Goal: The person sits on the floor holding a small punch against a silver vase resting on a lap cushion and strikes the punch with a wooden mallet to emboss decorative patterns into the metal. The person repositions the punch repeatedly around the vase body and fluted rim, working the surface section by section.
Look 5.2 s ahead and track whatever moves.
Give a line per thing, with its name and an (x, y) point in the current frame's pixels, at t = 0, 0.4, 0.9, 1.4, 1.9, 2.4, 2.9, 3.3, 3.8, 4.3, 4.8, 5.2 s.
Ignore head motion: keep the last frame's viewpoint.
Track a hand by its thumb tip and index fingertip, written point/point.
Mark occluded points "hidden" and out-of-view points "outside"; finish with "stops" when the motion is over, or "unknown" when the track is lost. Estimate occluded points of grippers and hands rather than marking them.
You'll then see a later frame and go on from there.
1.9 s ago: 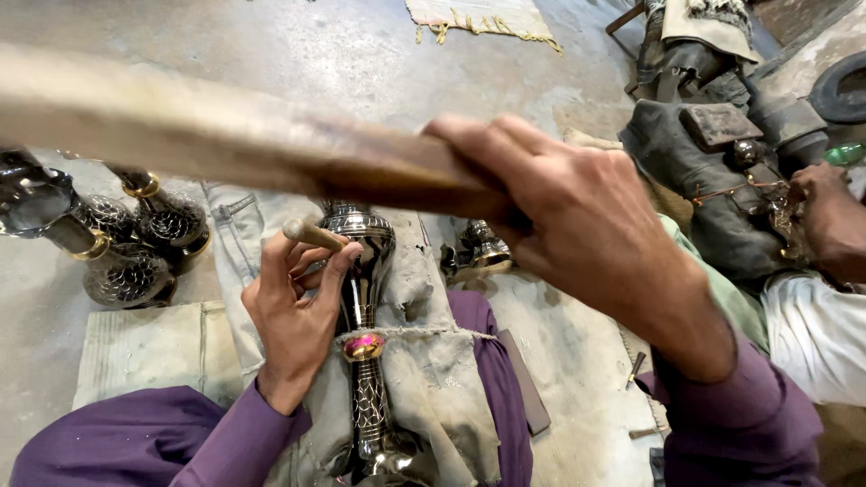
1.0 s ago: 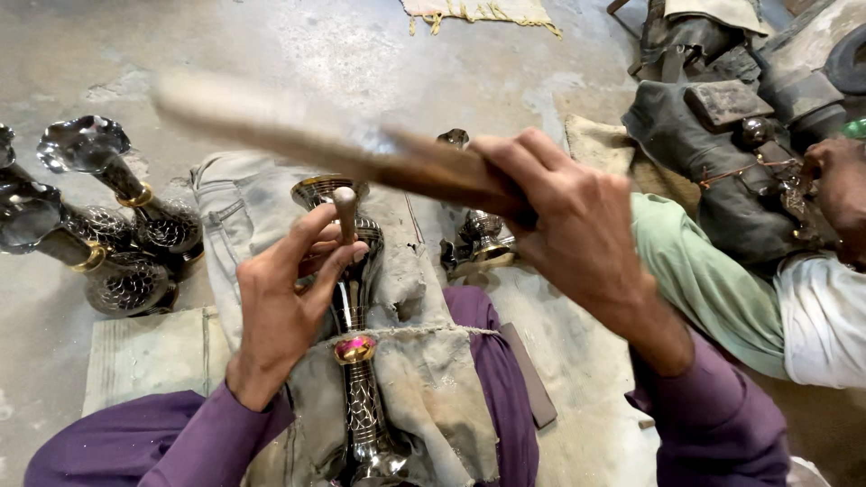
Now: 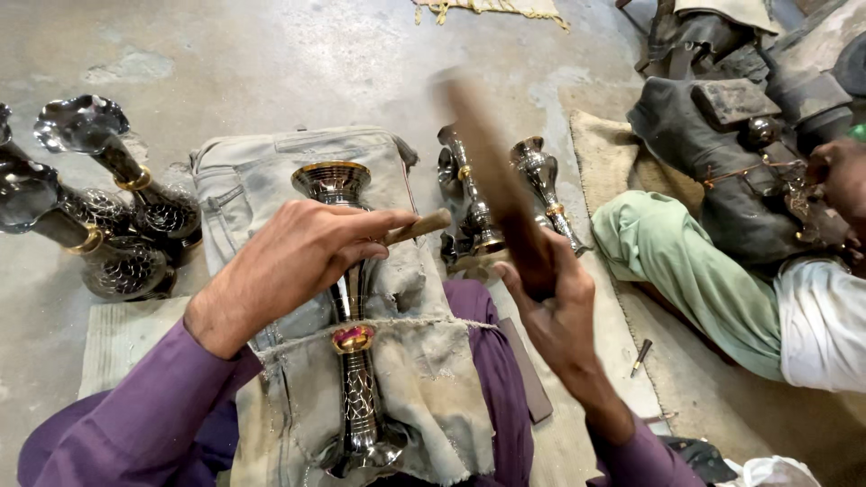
wooden mallet stick: (498, 183) (465, 200) (431, 239) (491, 167) (454, 156) (301, 171) (275, 193) (367, 163) (327, 197) (365, 108) (424, 116) (447, 143)
small engraving punch: (413, 229) (409, 229) (383, 232) (389, 239) (373, 239) (312, 235) (294, 243) (319, 240) (326, 242) (348, 236) (354, 227) (381, 229)
left hand: (379, 255)/(416, 220) (378, 253)/(409, 211) (365, 260)/(385, 214) (366, 265)/(391, 222) (357, 264)/(372, 219) (327, 258)/(309, 220) (328, 262)/(292, 232) (335, 257)/(307, 217) (338, 259)/(315, 219) (346, 259)/(339, 219) (349, 256)/(340, 213) (368, 257)/(374, 210)
right hand: (499, 268)/(523, 235) (485, 276)/(510, 239) (480, 293)/(482, 234) (515, 249)/(539, 205) (506, 237)/(516, 176) (460, 190)/(422, 136) (417, 178)/(371, 142) (489, 185)/(456, 146) (484, 196)/(454, 148) (495, 201)/(487, 144) (501, 216)/(492, 170) (498, 232)/(501, 191)

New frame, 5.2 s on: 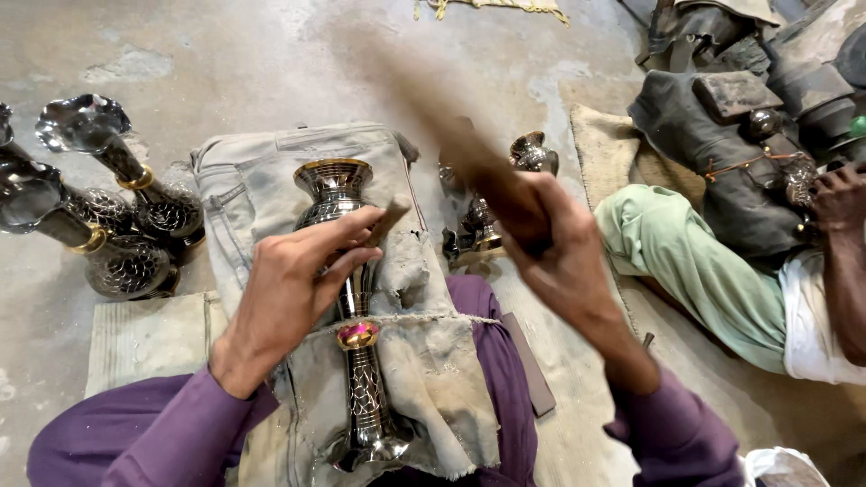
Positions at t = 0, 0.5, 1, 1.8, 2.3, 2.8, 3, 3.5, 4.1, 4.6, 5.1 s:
wooden mallet stick: (449, 138) (577, 227) (602, 275) (561, 253) (577, 254) (545, 267) (580, 332) (530, 371) (521, 341) (562, 289) (496, 210)
small engraving punch: (384, 225) (424, 246) (424, 260) (401, 234) (411, 232) (423, 278) (423, 284) (423, 295) (423, 295) (416, 274) (381, 238)
left hand: (372, 253)/(378, 206) (372, 260)/(424, 233) (385, 268)/(424, 245) (376, 254)/(406, 226) (381, 257)/(416, 226) (380, 266)/(436, 257) (379, 269)/(434, 264) (387, 273)/(434, 274) (375, 272)/(430, 274) (352, 261)/(417, 253) (352, 259)/(374, 225)
right hand: (502, 226)/(504, 186) (505, 286)/(519, 263) (498, 299)/(517, 285) (497, 308)/(507, 296) (470, 315)/(479, 306) (479, 300)/(494, 297) (481, 298)/(499, 296) (471, 304)/(490, 302) (483, 303)/(502, 302) (499, 297)/(517, 288) (531, 270)/(563, 228)

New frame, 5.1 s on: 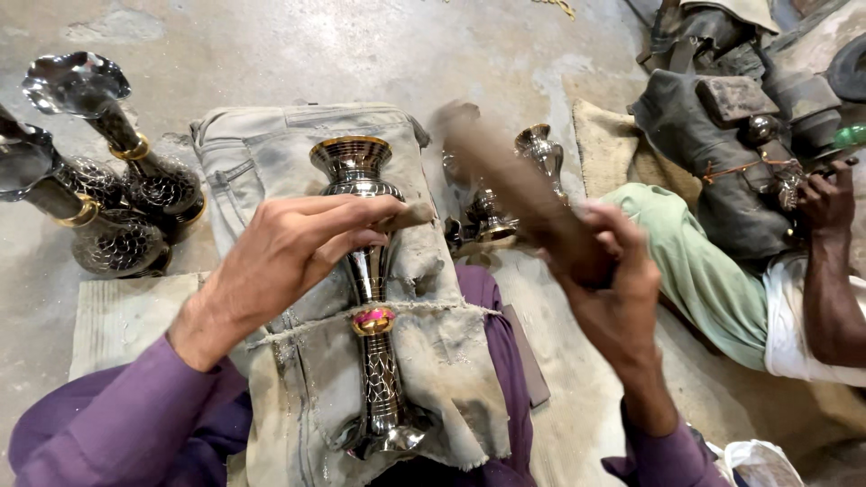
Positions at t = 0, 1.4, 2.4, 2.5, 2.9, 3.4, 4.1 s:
wooden mallet stick: (521, 196) (271, 112) (430, 88) (456, 102) (496, 171) (493, 225) (502, 269)
small engraving punch: (406, 219) (305, 216) (348, 214) (380, 210) (416, 223) (425, 237) (428, 266)
left hand: (375, 240)/(399, 206) (342, 237)/(305, 203) (358, 229)/(348, 183) (371, 233)/(379, 189) (388, 251)/(416, 213) (382, 252)/(422, 224) (367, 248)/(425, 247)
right hand: (553, 258)/(592, 217) (482, 142)/(421, 63) (527, 186)/(534, 117) (514, 210)/(532, 146) (525, 247)/(541, 214) (542, 263)/(558, 234) (520, 292)/(533, 270)

